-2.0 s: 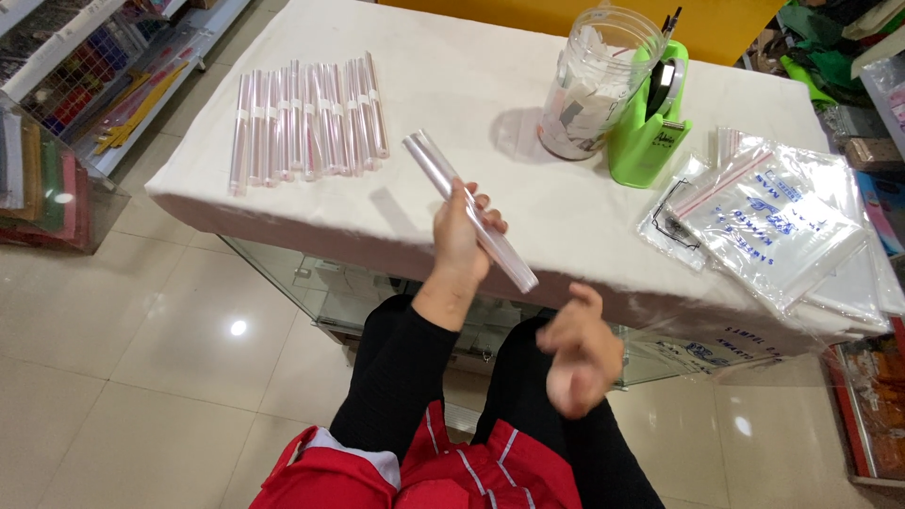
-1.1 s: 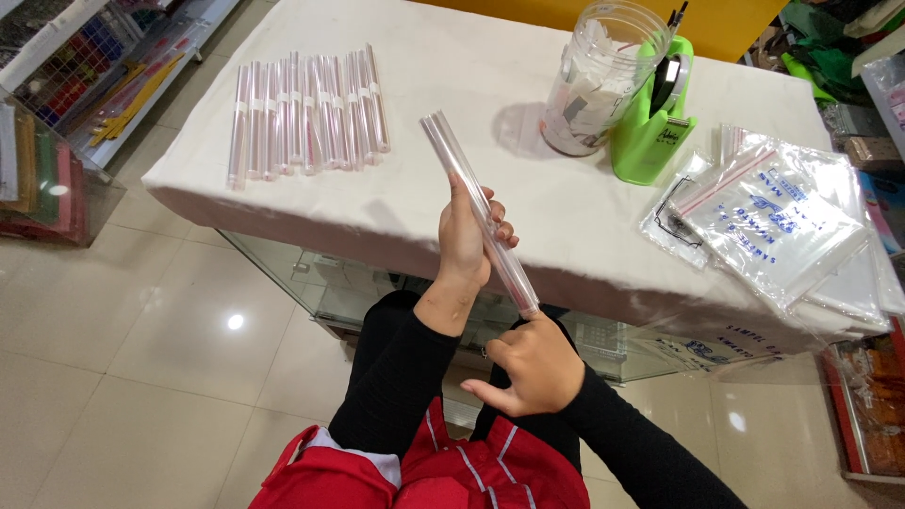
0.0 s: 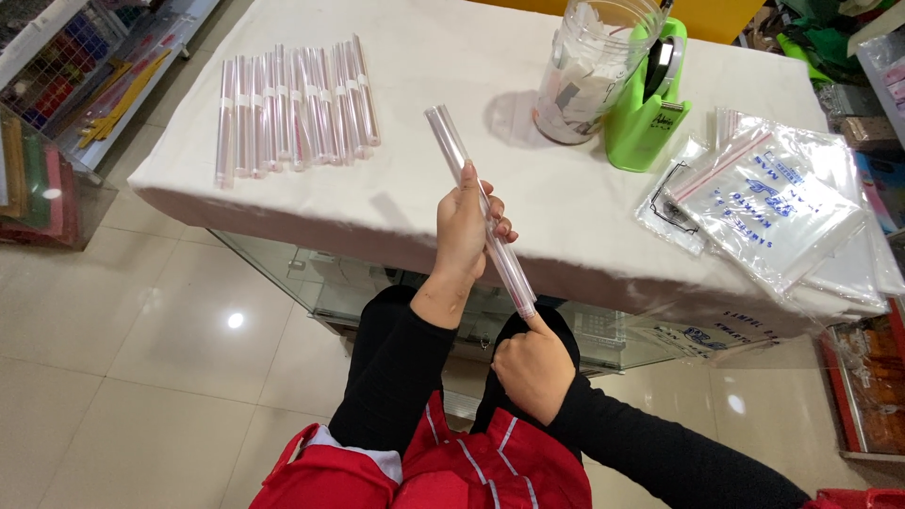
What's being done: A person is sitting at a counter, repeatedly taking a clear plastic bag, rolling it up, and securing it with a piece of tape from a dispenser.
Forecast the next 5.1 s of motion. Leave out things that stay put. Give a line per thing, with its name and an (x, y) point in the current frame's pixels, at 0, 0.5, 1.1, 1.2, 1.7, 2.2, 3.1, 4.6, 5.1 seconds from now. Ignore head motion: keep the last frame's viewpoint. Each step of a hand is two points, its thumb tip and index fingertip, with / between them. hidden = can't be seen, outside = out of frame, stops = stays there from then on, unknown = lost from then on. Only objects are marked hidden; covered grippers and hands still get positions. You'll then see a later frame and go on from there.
rolled clear plastic bag: (482, 211) (477, 218) (450, 192) (475, 198) (504, 206) (478, 195) (482, 210) (463, 202) (466, 213)
left hand: (467, 163)/(487, 192) (445, 172)/(481, 197) (427, 153)/(465, 179) (460, 159)/(495, 192) (506, 180)/(524, 177) (477, 160)/(490, 160) (467, 171)/(496, 181) (444, 176)/(476, 184) (441, 180)/(474, 187)
right hand: (513, 355)/(523, 376) (535, 382)/(564, 379) (552, 336)/(543, 350) (533, 304)/(526, 274) (495, 285)/(498, 297) (441, 427)/(492, 426) (466, 386)/(498, 390) (452, 385)/(495, 383) (485, 399)/(504, 392)

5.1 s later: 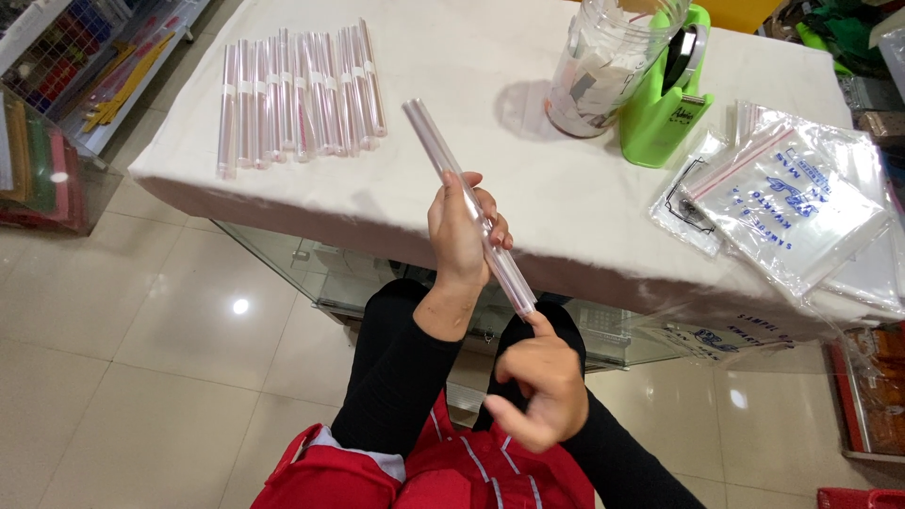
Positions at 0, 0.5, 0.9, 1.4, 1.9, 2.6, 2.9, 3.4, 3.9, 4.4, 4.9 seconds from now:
rolled clear plastic bag: (471, 208) (467, 194) (477, 194) (466, 196) (456, 198) (461, 190) (474, 182) (469, 199) (449, 190) (451, 208) (450, 202)
left hand: (446, 172)/(480, 180) (445, 172)/(485, 181) (459, 177)/(493, 207) (446, 163)/(476, 180) (432, 166)/(464, 180) (437, 171)/(476, 183) (454, 158)/(483, 177) (448, 167)/(472, 181) (430, 162)/(455, 178) (411, 171)/(451, 198) (412, 177)/(452, 213)
right hand: (488, 400)/(507, 393) (652, 326)/(606, 361) (629, 303)/(612, 328) (454, 408)/(507, 401) (469, 377)/(507, 372) (660, 293)/(624, 339) (655, 287)/(624, 320) (472, 416)/(500, 390) (474, 349)/(500, 350) (539, 343)/(514, 338) (640, 287)/(601, 310)

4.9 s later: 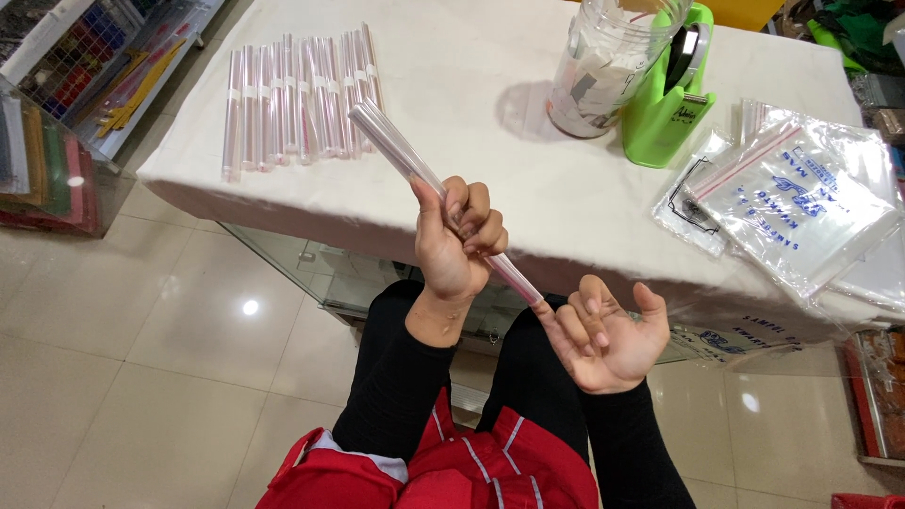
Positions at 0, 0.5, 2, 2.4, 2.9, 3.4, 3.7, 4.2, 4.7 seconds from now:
rolled clear plastic bag: (450, 205) (433, 206) (460, 199) (423, 218) (409, 194) (416, 193) (416, 195) (427, 203) (416, 205)
left hand: (412, 181)/(452, 216) (394, 186)/(434, 218) (437, 187)/(482, 219) (377, 180)/(412, 206) (371, 175)/(420, 216) (379, 176)/(430, 210) (380, 176)/(430, 207) (385, 183)/(436, 206) (382, 198)/(437, 220)
right hand: (642, 289)/(602, 312) (646, 291)/(616, 319) (505, 269)/(502, 263) (666, 336)/(621, 358) (631, 294)/(599, 319) (630, 334)/(574, 344) (559, 375)/(531, 359) (483, 380)/(504, 353) (488, 271)/(480, 250)

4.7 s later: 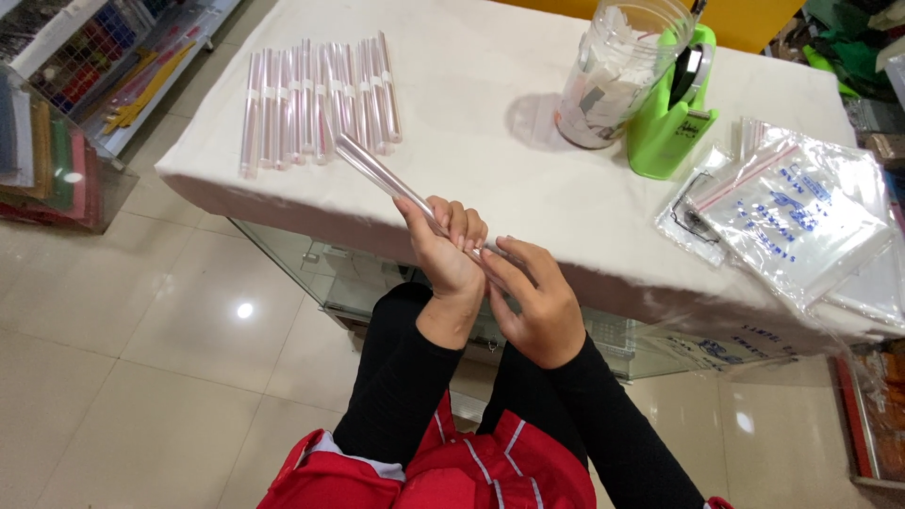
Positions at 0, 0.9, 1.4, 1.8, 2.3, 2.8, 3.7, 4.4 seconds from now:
rolled clear plastic bag: (424, 209) (510, 253) (511, 260) (510, 254) (518, 214) (512, 211) (499, 207) (495, 204)
left hand: (391, 201)/(444, 224) (528, 301)/(546, 265) (529, 265)/(526, 270) (536, 266)/(541, 252) (537, 217)/(538, 209) (524, 215)/(520, 213) (517, 208)/(515, 204) (512, 206)/(510, 199)
right hand: (492, 276)/(486, 254) (590, 279)/(582, 264) (572, 278)/(566, 257) (554, 264)/(548, 257) (632, 60)/(654, 34) (616, 86)/(611, 71) (639, 28)/(646, 21) (614, 19)/(637, 59)

